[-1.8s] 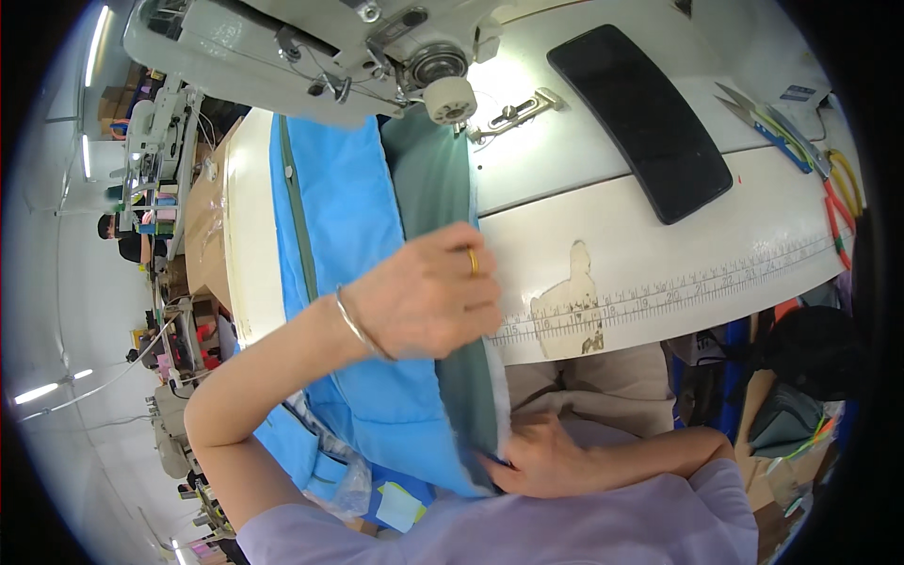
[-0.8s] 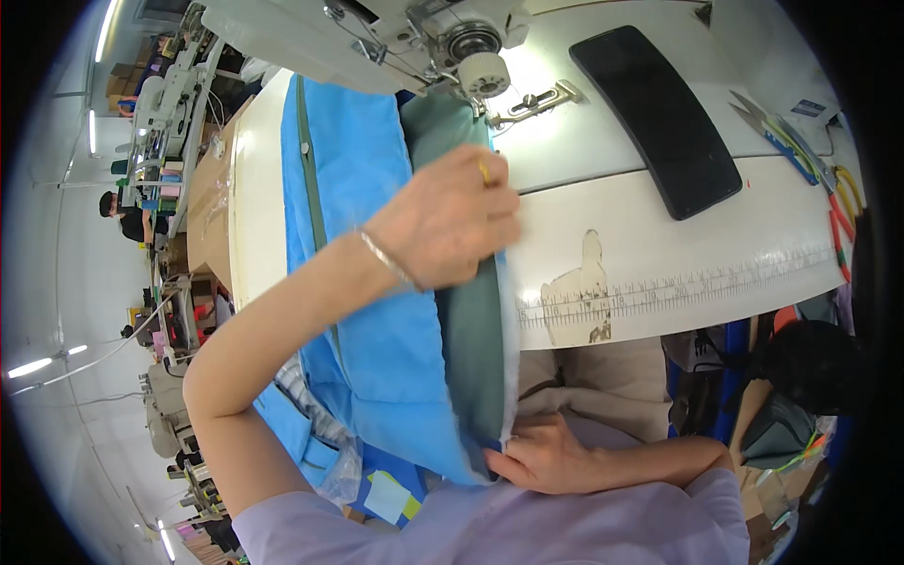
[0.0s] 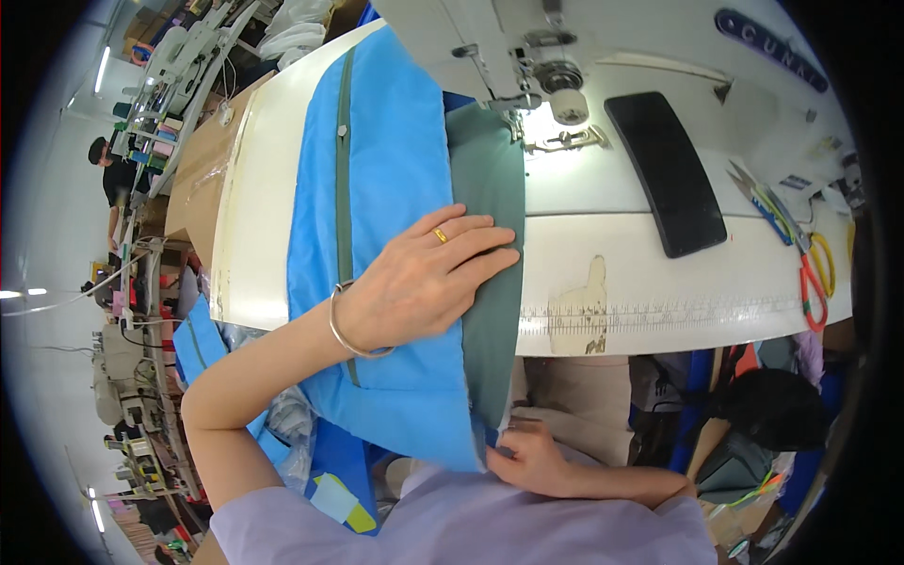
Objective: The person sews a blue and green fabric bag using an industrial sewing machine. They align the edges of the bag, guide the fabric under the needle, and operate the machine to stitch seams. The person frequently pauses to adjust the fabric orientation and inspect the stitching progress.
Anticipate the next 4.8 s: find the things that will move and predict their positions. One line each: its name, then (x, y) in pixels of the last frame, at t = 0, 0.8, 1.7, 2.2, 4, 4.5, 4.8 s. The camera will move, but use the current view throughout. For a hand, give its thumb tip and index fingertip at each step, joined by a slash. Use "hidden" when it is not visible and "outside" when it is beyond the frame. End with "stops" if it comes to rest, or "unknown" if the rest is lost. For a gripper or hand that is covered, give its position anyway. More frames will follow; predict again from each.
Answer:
blue and green fabric bag: (400, 201) (397, 165) (405, 226) (419, 188) (403, 117) (414, 128) (324, 113)
left hand: (464, 276)/(508, 254) (483, 214)/(520, 199) (452, 353)/(479, 346) (490, 271)/(505, 273) (505, 199)/(506, 184) (394, 92)/(360, 122) (212, 172)/(227, 166)
right hand: (476, 452)/(501, 458) (508, 412)/(511, 417) (522, 406)/(514, 388) (508, 439)/(505, 414) (560, 310)/(549, 295) (545, 261)/(544, 249) (543, 258)/(521, 227)

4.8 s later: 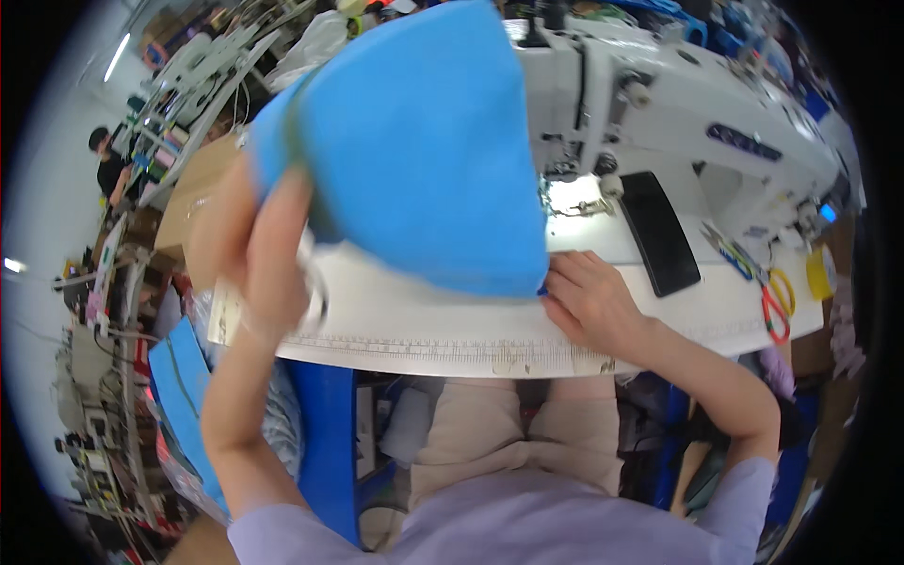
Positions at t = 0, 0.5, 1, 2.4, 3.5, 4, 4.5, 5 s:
blue and green fabric bag: (410, 155) (409, 248) (407, 239) (418, 258) (407, 243) (402, 234) (425, 240) (434, 210)
left hand: (319, 177)/(319, 177) (323, 471)/(333, 454) (461, 370)/(506, 332) (476, 392)/(499, 364) (519, 255)/(533, 222) (519, 240)/(533, 206) (513, 187)/(525, 172) (467, 165)/(438, 176)
right hand: (556, 301)/(541, 275) (491, 428)/(485, 403) (506, 430)/(501, 413) (513, 445)/(509, 429) (544, 397)/(531, 376) (552, 378)/(542, 357) (557, 311)/(545, 291) (549, 263)/(543, 247)

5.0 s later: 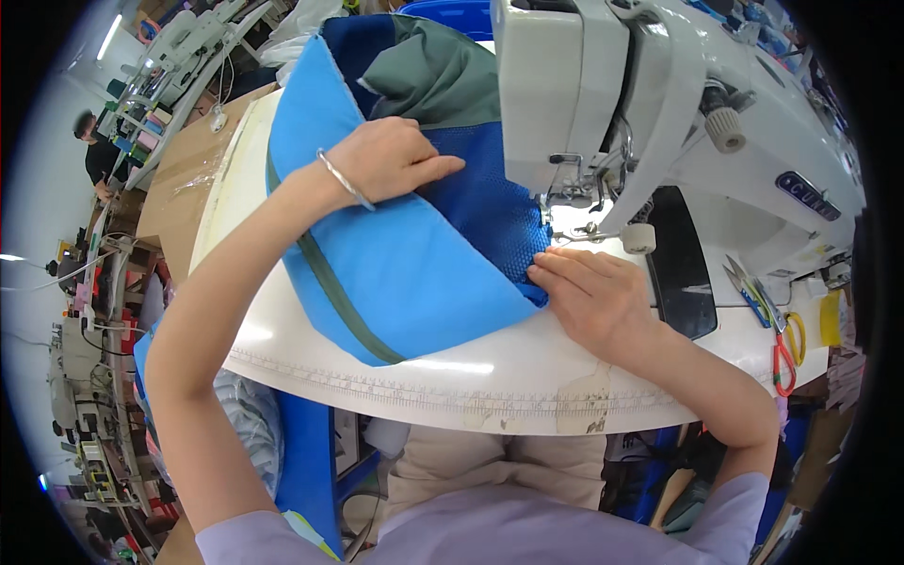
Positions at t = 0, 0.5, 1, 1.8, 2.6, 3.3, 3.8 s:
blue and green fabric bag: (410, 219) (407, 273) (392, 254) (408, 255) (392, 231) (404, 248) (405, 254)
left hand: (453, 162)/(419, 173) (499, 539)/(479, 527) (492, 295)/(520, 274) (508, 306)/(527, 292) (497, 284)/(527, 268) (487, 261)/(519, 243) (499, 279)/(521, 266)
right hand: (546, 290)/(540, 272) (529, 421)/(518, 391) (518, 447)/(521, 420) (517, 454)/(514, 426) (526, 438)/(534, 421) (512, 438)/(527, 425) (512, 438)/(530, 424)

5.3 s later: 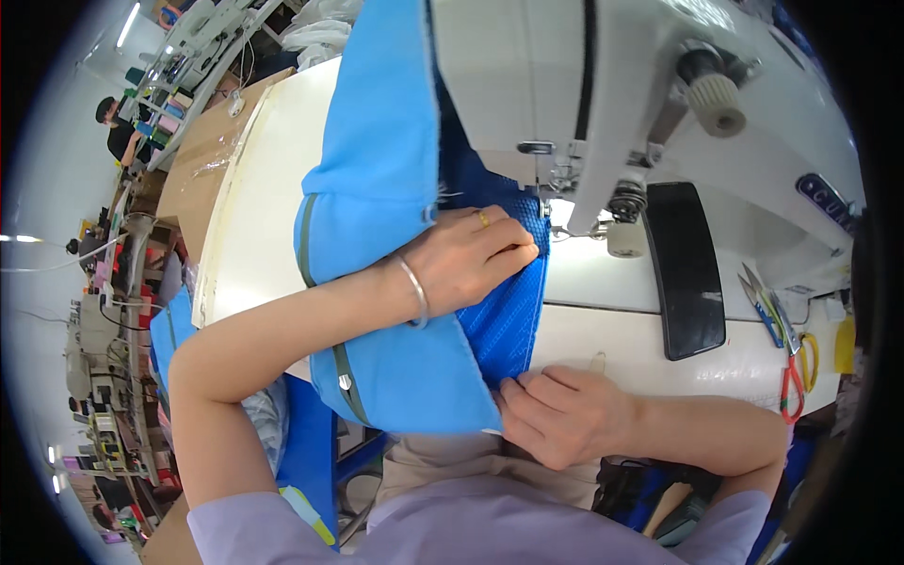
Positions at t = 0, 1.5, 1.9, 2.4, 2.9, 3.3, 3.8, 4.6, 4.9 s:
blue and green fabric bag: (403, 226) (409, 204) (409, 213) (410, 210) (412, 136) (304, 189) (226, 120) (298, 91) (61, 182)
left hand: (503, 260)/(532, 251) (519, 216)/(533, 218) (523, 219)/(530, 225) (536, 222)/(544, 224) (495, 144)/(497, 135) (405, 361)/(408, 301) (155, 218)/(175, 206) (266, 160)/(291, 162) (78, 266)/(126, 318)
right hand: (523, 422)/(518, 403) (656, 186)/(661, 178) (657, 205)/(663, 203) (643, 232)/(644, 243) (653, 243)/(651, 250) (571, 420)/(569, 397) (569, 404)/(567, 381) (573, 415)/(571, 397) (577, 414)/(576, 394)

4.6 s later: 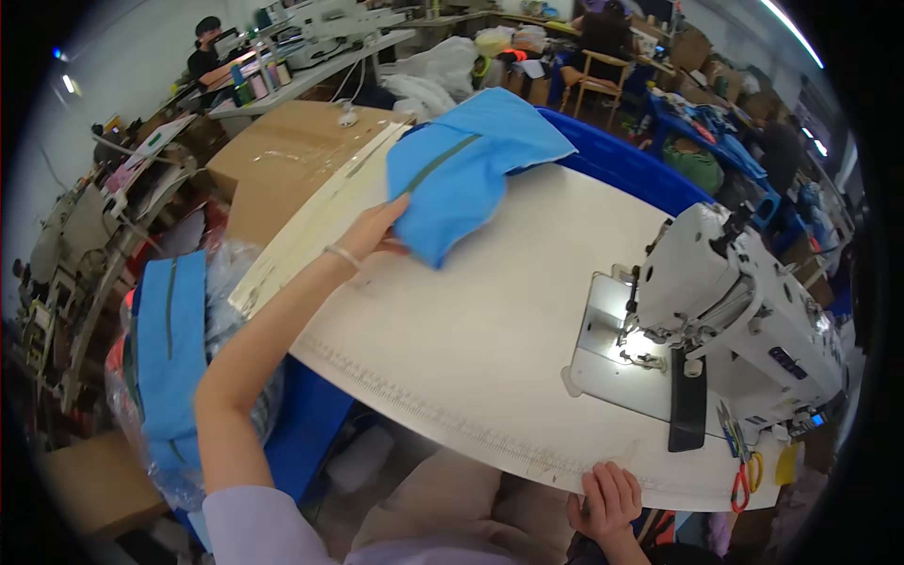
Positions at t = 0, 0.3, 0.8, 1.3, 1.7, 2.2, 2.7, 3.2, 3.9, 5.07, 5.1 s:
blue and green fabric bag: (473, 162) (550, 136) hidden hidden hidden hidden hidden hidden hidden hidden hidden
blue and green fabric bag: (169, 346) (169, 346) (169, 346) (169, 346) (169, 346) (182, 336) (157, 308) (290, 463) (576, 546) outside outside
left hand: (405, 198)/(413, 211) (407, 193)/(434, 299) outside (294, 489)/(293, 502) (198, 312)/(185, 304) (195, 327)/(189, 324) (146, 154)/(149, 147) (514, 395)/(521, 367) (453, 458)/(501, 386) unknown
right hand: (580, 494)/(589, 477) (584, 494)/(592, 475) (589, 485)/(599, 464) (605, 480)/(615, 456) (591, 480)/(600, 458) (586, 483)/(590, 461) (586, 478)/(592, 456) (545, 493)/(579, 452) (774, 448)/(767, 415) unknown

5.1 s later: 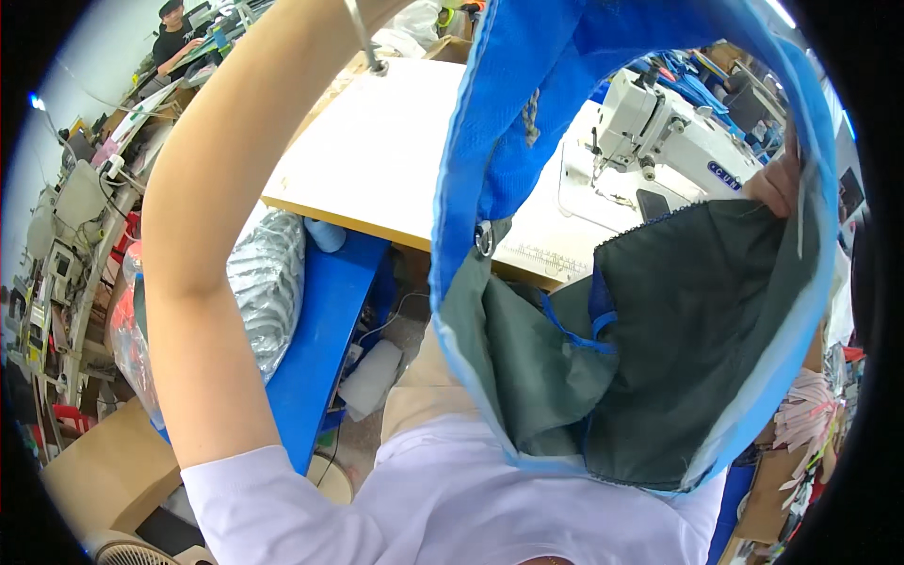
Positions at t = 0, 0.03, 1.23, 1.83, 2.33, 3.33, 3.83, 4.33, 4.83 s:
blue and green fabric bag: (636, 282) (633, 279) (494, 203) (549, 178) (553, 193) (552, 203) (547, 197) (573, 186) (572, 187)
left hand: outside outside (549, 207)/(564, 178) (583, 189)/(583, 183) (572, 214)/(571, 207) (582, 199)/(580, 180) (583, 216)/(564, 212) (592, 219)/(602, 202) (593, 226)/(608, 204)
right hand: (823, 172)/(798, 112) (828, 159)/(800, 101) (577, 247)/(573, 223) (591, 257)/(590, 228) (595, 291)/(589, 246) (576, 284)/(588, 274) (575, 301)/(578, 269) (614, 254)/(596, 237) (620, 229)/(610, 231)

